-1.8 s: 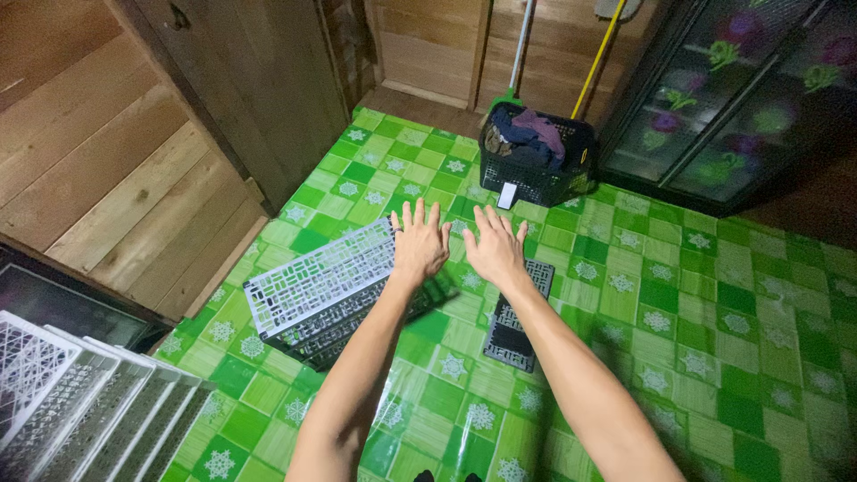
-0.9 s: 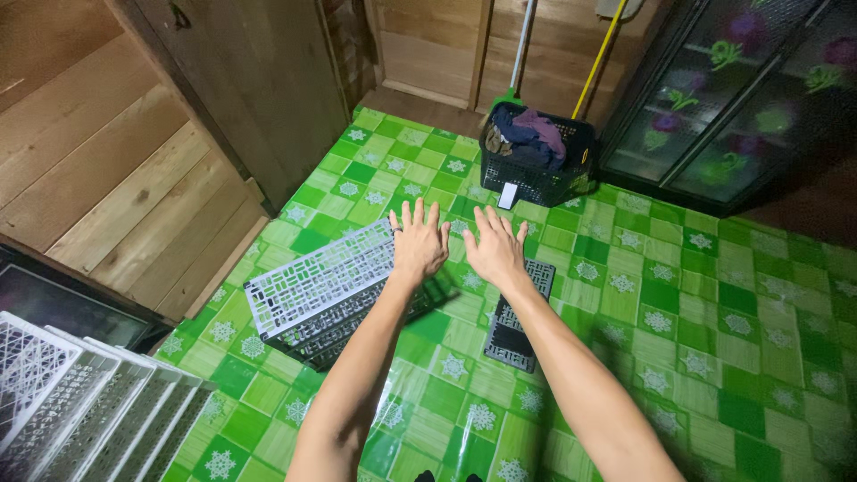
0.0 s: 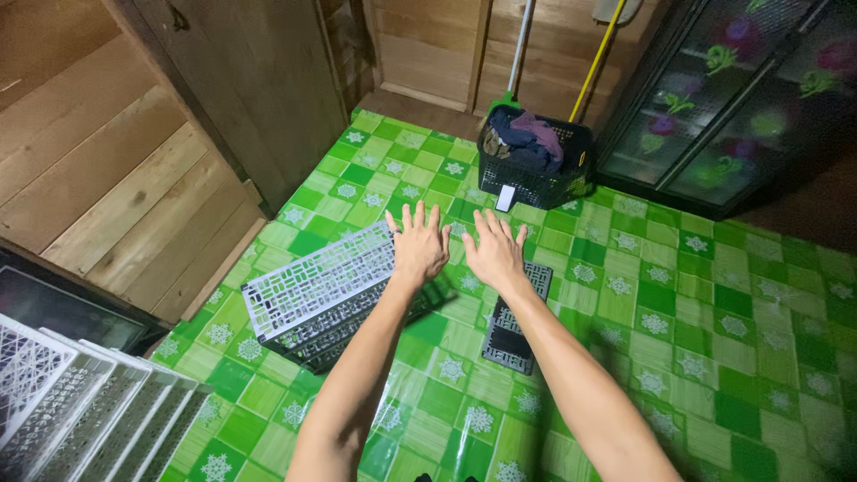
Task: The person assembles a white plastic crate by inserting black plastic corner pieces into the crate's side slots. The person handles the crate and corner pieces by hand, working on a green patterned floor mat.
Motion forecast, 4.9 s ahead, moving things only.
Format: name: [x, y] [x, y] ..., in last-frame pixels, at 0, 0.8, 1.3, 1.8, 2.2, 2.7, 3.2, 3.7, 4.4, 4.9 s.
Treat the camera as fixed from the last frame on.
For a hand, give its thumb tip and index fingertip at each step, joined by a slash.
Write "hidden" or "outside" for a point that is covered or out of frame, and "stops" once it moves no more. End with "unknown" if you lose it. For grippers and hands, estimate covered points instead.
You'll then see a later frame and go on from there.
left hand: [447, 228]/[433, 205] [449, 229]/[436, 205] [457, 237]/[447, 210] [486, 248]/[478, 222] [508, 266]/[498, 242] [509, 301]/[502, 278] [503, 334]/[498, 313] [502, 347]/[499, 327] [495, 364]/[493, 336] [495, 372]/[491, 339]
right hand: [465, 236]/[478, 211] [467, 238]/[483, 211] [483, 246]/[502, 220] [520, 250]/[536, 225] [538, 268]/[548, 242] [536, 298]/[545, 275] [525, 327]/[533, 308] [520, 338]/[527, 321] [514, 355]/[519, 337] [509, 367]/[515, 343]

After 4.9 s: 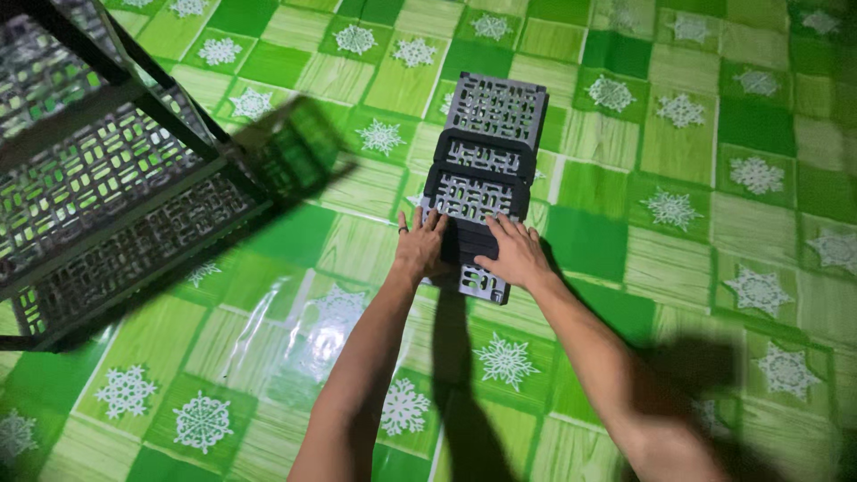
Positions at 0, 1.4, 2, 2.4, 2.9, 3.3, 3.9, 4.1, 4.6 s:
bunch of black plastic corner posts: [467, 244] [450, 250] [251, 214] outside outside outside outside outside outside
left hand: [452, 272]/[443, 211] [437, 282]/[424, 220] [318, 265]/[280, 182] [161, 238]/[96, 130] outside outside outside outside outside
right hand: [478, 262]/[490, 215] [471, 283]/[469, 219] [356, 249]/[337, 164] [201, 215]/[162, 93] outside outside outside outside outside

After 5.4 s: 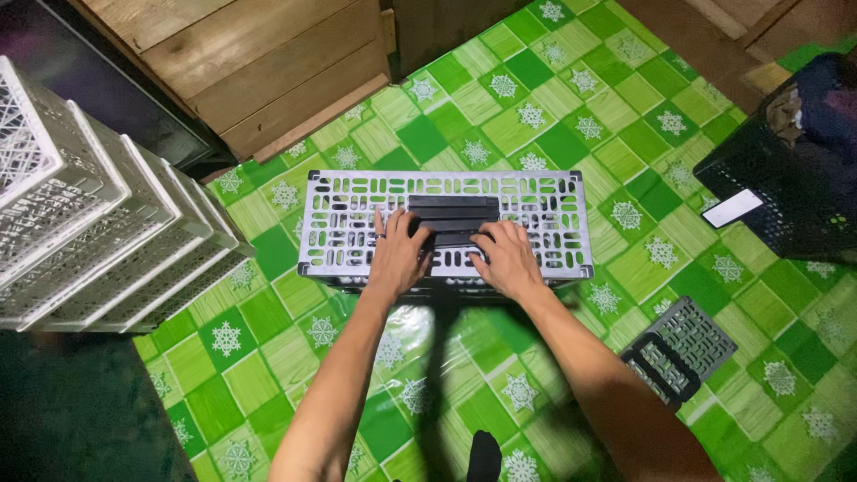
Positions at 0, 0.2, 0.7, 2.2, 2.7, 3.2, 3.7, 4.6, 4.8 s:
black plastic corner post: [453, 240] [453, 240] [464, 253] [628, 251] [606, 250] [606, 252] [601, 253] stops
left hand: [426, 259]/[430, 230] [424, 256]/[425, 230] [440, 262]/[440, 243] [543, 279]/[541, 251] [554, 265]/[549, 236] stops
right hand: [473, 257]/[474, 238] [475, 257]/[474, 235] [490, 268]/[489, 247] [609, 277]/[618, 264] [591, 272]/[595, 262] [590, 272]/[593, 259] [588, 273]/[590, 259] stops

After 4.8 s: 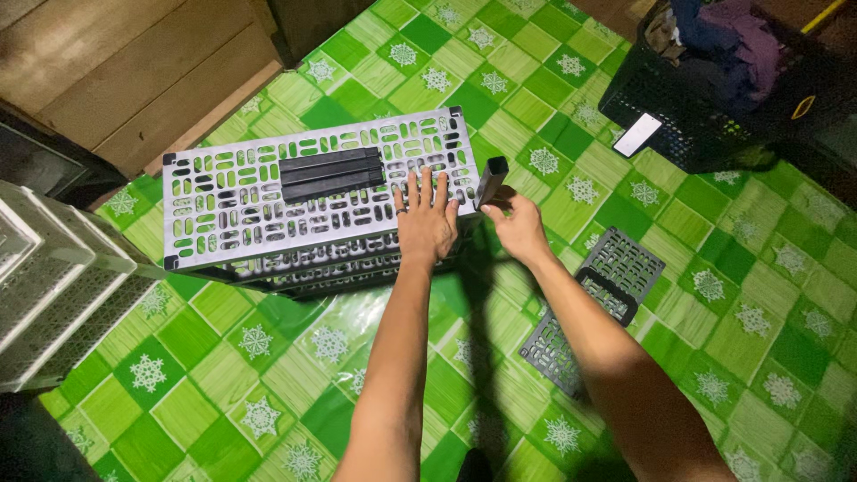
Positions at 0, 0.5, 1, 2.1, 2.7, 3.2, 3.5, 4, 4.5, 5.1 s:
left hand: [454, 202]/[441, 173] [459, 209]/[456, 186] [476, 203]/[483, 189] [480, 211]/[480, 194] [479, 212]/[478, 194] [476, 207]/[477, 198] [476, 207]/[477, 198] [475, 209]/[477, 199] [457, 199]/[457, 177] [463, 198]/[454, 171]
right hand: [485, 208]/[485, 196] [491, 208]/[491, 207] [490, 206]/[495, 204] [494, 206]/[494, 215] [493, 208]/[495, 217] [489, 212]/[488, 209] [489, 212]/[488, 212] [489, 214]/[488, 213] [477, 201]/[491, 183] [479, 185]/[489, 175]

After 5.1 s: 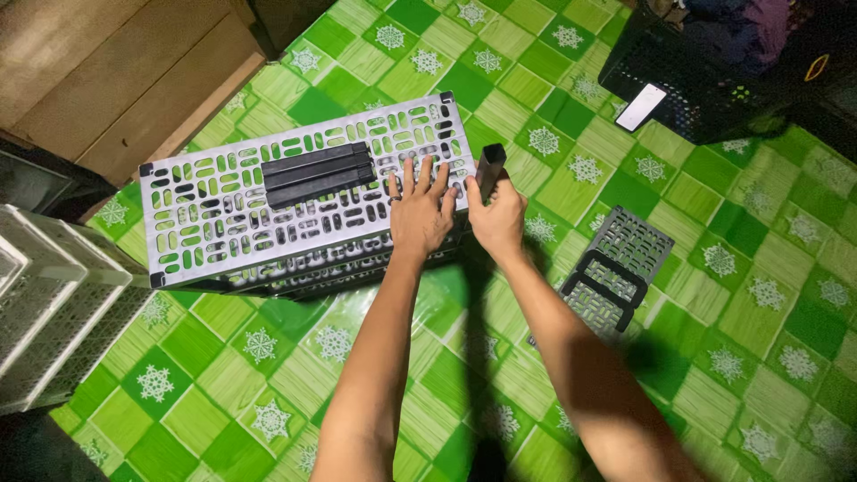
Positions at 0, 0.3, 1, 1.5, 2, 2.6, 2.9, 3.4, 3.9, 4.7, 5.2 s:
black plastic corner post: [487, 173] [487, 176] [481, 183] [481, 188] [481, 193] [479, 189] [477, 190] [476, 189] [475, 193] stops
left hand: [453, 192]/[443, 163] [452, 194]/[443, 166] [475, 171]/[440, 168] [474, 171]/[440, 175] [474, 174]/[441, 178] [473, 181]/[440, 174] [472, 185]/[440, 177] [474, 192]/[440, 178] [476, 192]/[442, 181] [454, 223]/[448, 201] [464, 224]/[459, 204]
right hand: [469, 179]/[479, 168] [469, 182]/[478, 167] [507, 176]/[500, 175] [500, 180]/[489, 183] [499, 184]/[486, 186] [502, 177]/[497, 184] [497, 181]/[484, 185] [494, 160]/[489, 177] [479, 166]/[469, 179] [454, 123]/[479, 129] [430, 130]/[478, 130]

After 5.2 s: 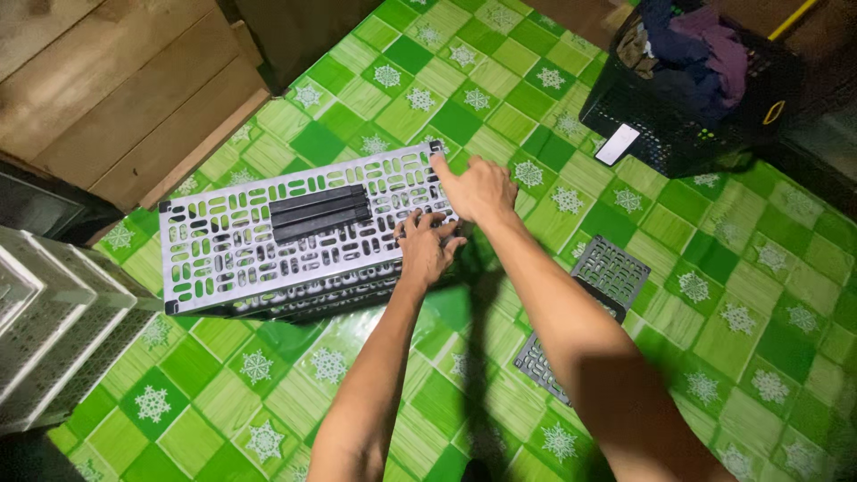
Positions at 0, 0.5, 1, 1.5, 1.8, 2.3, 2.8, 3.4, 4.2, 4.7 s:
black plastic corner post: [469, 218] [468, 215] [466, 211] [472, 195] [474, 195] [474, 196] [469, 204] [440, 237] stops
left hand: [462, 243]/[457, 225] [460, 242]/[457, 226] [438, 221]/[436, 199] [446, 217]/[433, 190] [445, 218]/[433, 190] [444, 218]/[432, 191] [424, 242]/[414, 211] [337, 261]/[324, 236] [306, 270]/[293, 234] [292, 277]/[288, 248]
right hand: [432, 158]/[475, 159] [433, 165]/[472, 168] [467, 169]/[469, 165] [456, 174]/[461, 196] [457, 176]/[463, 198] [457, 176]/[462, 198] [447, 182]/[455, 186] [362, 219]/[370, 219] [343, 248]/[339, 228] [334, 257]/[323, 235]

